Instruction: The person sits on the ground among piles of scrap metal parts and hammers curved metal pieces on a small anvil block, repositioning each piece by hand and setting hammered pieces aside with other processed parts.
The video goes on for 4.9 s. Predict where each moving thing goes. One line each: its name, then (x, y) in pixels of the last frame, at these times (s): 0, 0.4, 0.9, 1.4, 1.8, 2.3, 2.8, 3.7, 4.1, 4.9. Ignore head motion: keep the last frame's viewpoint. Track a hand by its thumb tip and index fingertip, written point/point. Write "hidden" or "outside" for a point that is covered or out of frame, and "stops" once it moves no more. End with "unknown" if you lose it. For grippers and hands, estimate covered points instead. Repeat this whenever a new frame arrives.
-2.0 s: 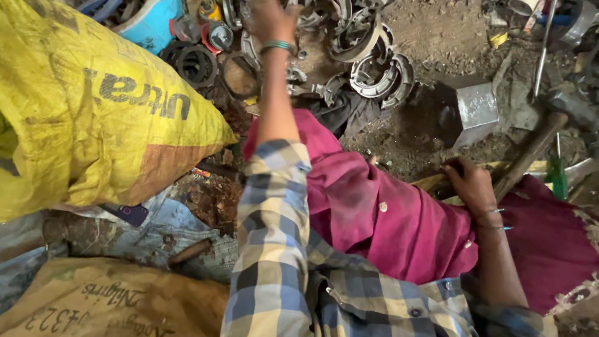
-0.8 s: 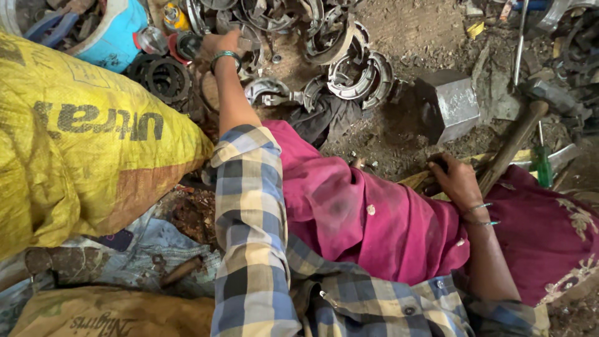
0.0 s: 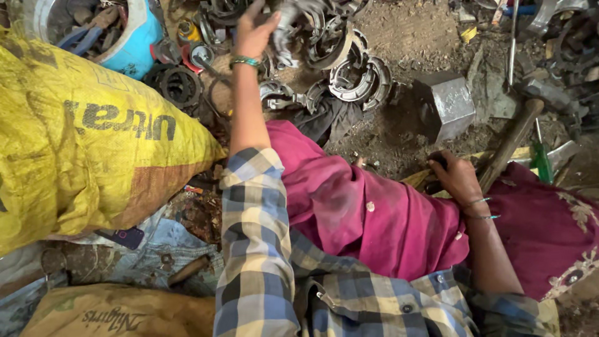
dark grey rag: (328, 119) (328, 119) (328, 119) (328, 119) (328, 119) (328, 119) (328, 119) (328, 119) (335, 109) (347, 99)
curved metal brake shoe with worn lining: hidden (256, 52) (256, 52) (263, 53) (269, 54) (288, 79) (307, 50) (409, 135) (406, 139) (406, 143)
shiny silver brake shoe: (274, 91) (274, 91) (280, 92) (267, 74) (237, 32) (241, 41) stops
left hand: (287, 2)/outside (265, 64)/(248, 51) (280, 106)/(265, 92) (268, 71)/(251, 59) (286, 75)/(278, 54) (292, 83)/(287, 76) (288, 11)/(289, 25) (363, 105)/(345, 98) (324, 89)/(321, 90) (334, 78)/(322, 54)
right hand: (432, 162)/(434, 156) (432, 163)/(435, 156) (431, 162)/(434, 157) (429, 162)/(433, 156) (431, 164)/(433, 159) (429, 163)/(432, 158) (429, 165)/(432, 159) (414, 162)/(418, 150) (407, 161)/(417, 150) (404, 166)/(416, 147)

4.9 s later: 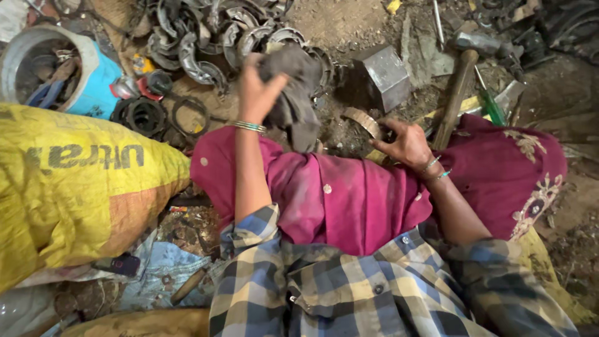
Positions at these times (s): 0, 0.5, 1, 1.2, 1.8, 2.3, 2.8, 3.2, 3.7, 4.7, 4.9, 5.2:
wooden-handled hammer: (461, 77) (461, 77) (461, 77) (461, 77) (461, 77) (461, 77) (463, 77) (459, 83) (456, 78) (424, 96) (401, 104) (405, 104)
dark grey rag: (293, 92) (355, 138) (361, 145) (365, 135) (361, 130) (365, 132) (346, 114) (351, 115) (354, 123) (366, 118) (369, 117) (372, 115)
curved metal brake shoe with worn lining: (363, 120) (377, 137) (376, 144) (378, 125) (379, 112) (380, 120) (358, 83) (357, 92) (359, 102) (376, 91) (378, 88) (381, 85)
left hand: (284, 76)/(268, 57) (348, 149)/(358, 112) (349, 149)/(366, 121) (350, 137)/(358, 115) (368, 134)/(359, 112) (374, 140)/(365, 117) (348, 108)/(337, 85) (351, 108)/(344, 89) (351, 118)/(343, 99) (362, 109)/(357, 94) (364, 105)/(359, 93) (365, 98)/(361, 89)
right hand: (372, 143)/(379, 123) (375, 150)/(383, 138) (374, 151)/(376, 135) (378, 137)/(384, 119) (376, 130)/(383, 125) (376, 133)/(374, 122) (428, 117)/(441, 104) (434, 115)/(449, 113) (440, 104)/(434, 106) (408, 149)/(436, 127) (397, 153)/(420, 127) (399, 147)/(421, 136)

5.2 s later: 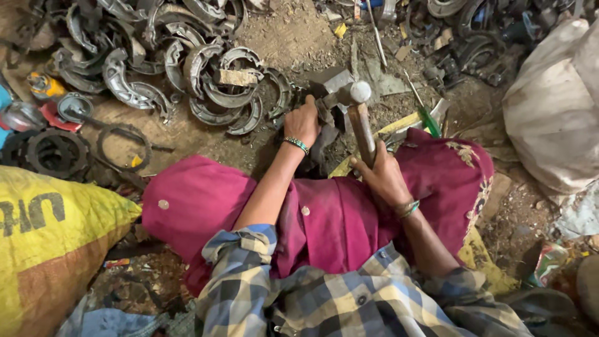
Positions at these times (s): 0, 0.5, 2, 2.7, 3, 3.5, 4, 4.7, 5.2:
wooden-handled hammer: (361, 122) (491, 86) (553, 77) (543, 76) (438, 87) (574, 86) (470, 45) (474, 55) (378, 103)
right hand: (355, 160)/(372, 148) (454, 131)/(449, 110) (527, 91)/(533, 81) (516, 91)/(499, 100) (409, 113)/(416, 119) (566, 79)/(550, 80) (454, 103)/(444, 113) (471, 114)/(453, 116) (385, 127)/(395, 132)

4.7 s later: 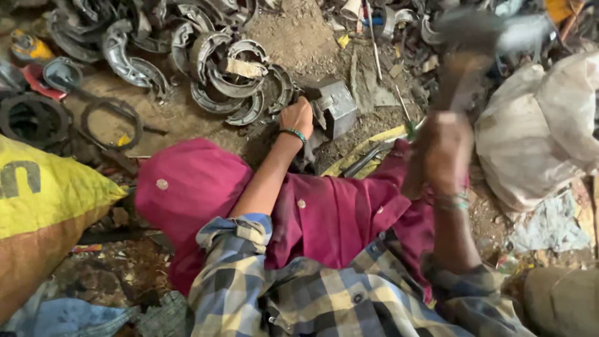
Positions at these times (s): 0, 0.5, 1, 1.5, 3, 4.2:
wooden-handled hammer: (459, 80) (371, 112) (529, 126) (472, 86) (518, 116) (383, 117)
right hand: (450, 132)/(434, 132) (373, 136)/(381, 142) (496, 108)/(486, 110) (449, 126)/(437, 133) (514, 134)/(482, 127) (379, 131)/(376, 141)

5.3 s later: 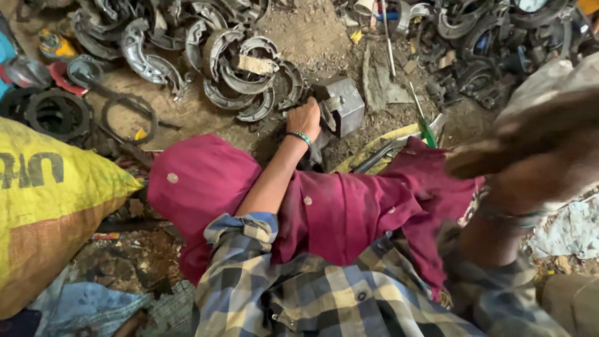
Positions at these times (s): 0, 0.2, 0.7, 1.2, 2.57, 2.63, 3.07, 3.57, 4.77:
wooden-handled hammer: (548, 122) (517, 127) (536, 121) (374, 115) (390, 148) stops
dark grey rag: (321, 138) (322, 140) (321, 137) (321, 137) (292, 144) (289, 139) (292, 142) (343, 155) (342, 146)
curved metal brake shoe with worn lining: (330, 106) (332, 107) (330, 105) (328, 108) (398, 120) (443, 103) hidden hidden hidden
curved brake shoe with tan lining: (243, 85) (243, 85) (243, 85) (243, 85) (243, 85) (243, 85) (243, 85) (243, 85) (277, 70)
left hand: (312, 115)/(311, 106) (314, 117)/(313, 109) (313, 119)/(311, 108) (314, 113)/(312, 101) (291, 132)/(302, 112) (288, 128)/(297, 112) (297, 128)/(301, 110) (328, 146)/(328, 124) (258, 61)/(252, 58)
right hand: (516, 138)/(506, 132) (460, 134)/(459, 133) (496, 140)/(491, 141) (375, 140)/(380, 147) (403, 130)/(409, 118) (464, 132)/(472, 122) (464, 126)/(482, 107) (335, 166)/(347, 131) (338, 154)/(352, 125)

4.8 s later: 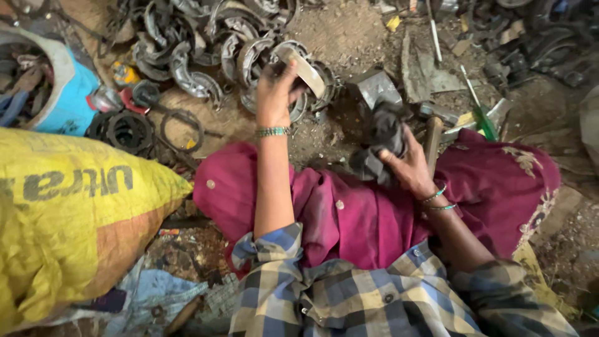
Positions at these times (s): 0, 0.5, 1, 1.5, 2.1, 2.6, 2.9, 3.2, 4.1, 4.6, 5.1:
wooden-handled hammer: (433, 136) (433, 136) (433, 136) (433, 136) (433, 136) (433, 136) (426, 150) (430, 148) (424, 111) (505, 89) (412, 117)
dark grey rag: (382, 142) (383, 111) (426, 106) (392, 119) (372, 120) (328, 116) (343, 119) (342, 121) (354, 118) (365, 113) (367, 113)
curved brake shoe with tan lining: (305, 73) (370, 90) (464, 86) (401, 99) (391, 110) (346, 98) (353, 105) (350, 107) (359, 107) (368, 104) (365, 102)
left hand: (291, 65)/(287, 61) (377, 102)/(367, 97) (402, 161)/(403, 131) (400, 135)/(384, 97) (383, 137)/(373, 94) (334, 122)/(324, 98) (350, 127)/(340, 103) (348, 128)/(337, 106) (359, 126)/(347, 106) (367, 121)/(357, 102) (367, 121)/(357, 99)
right hand: (377, 151)/(394, 119) (356, 127)/(393, 92) (429, 106)/(445, 96) (376, 148)/(404, 125) (384, 134)/(396, 107) (402, 144)/(423, 118) (419, 150)/(426, 140) (425, 138)/(410, 144) (405, 148)/(430, 128) (461, 125)/(481, 110) (412, 133)/(430, 128)

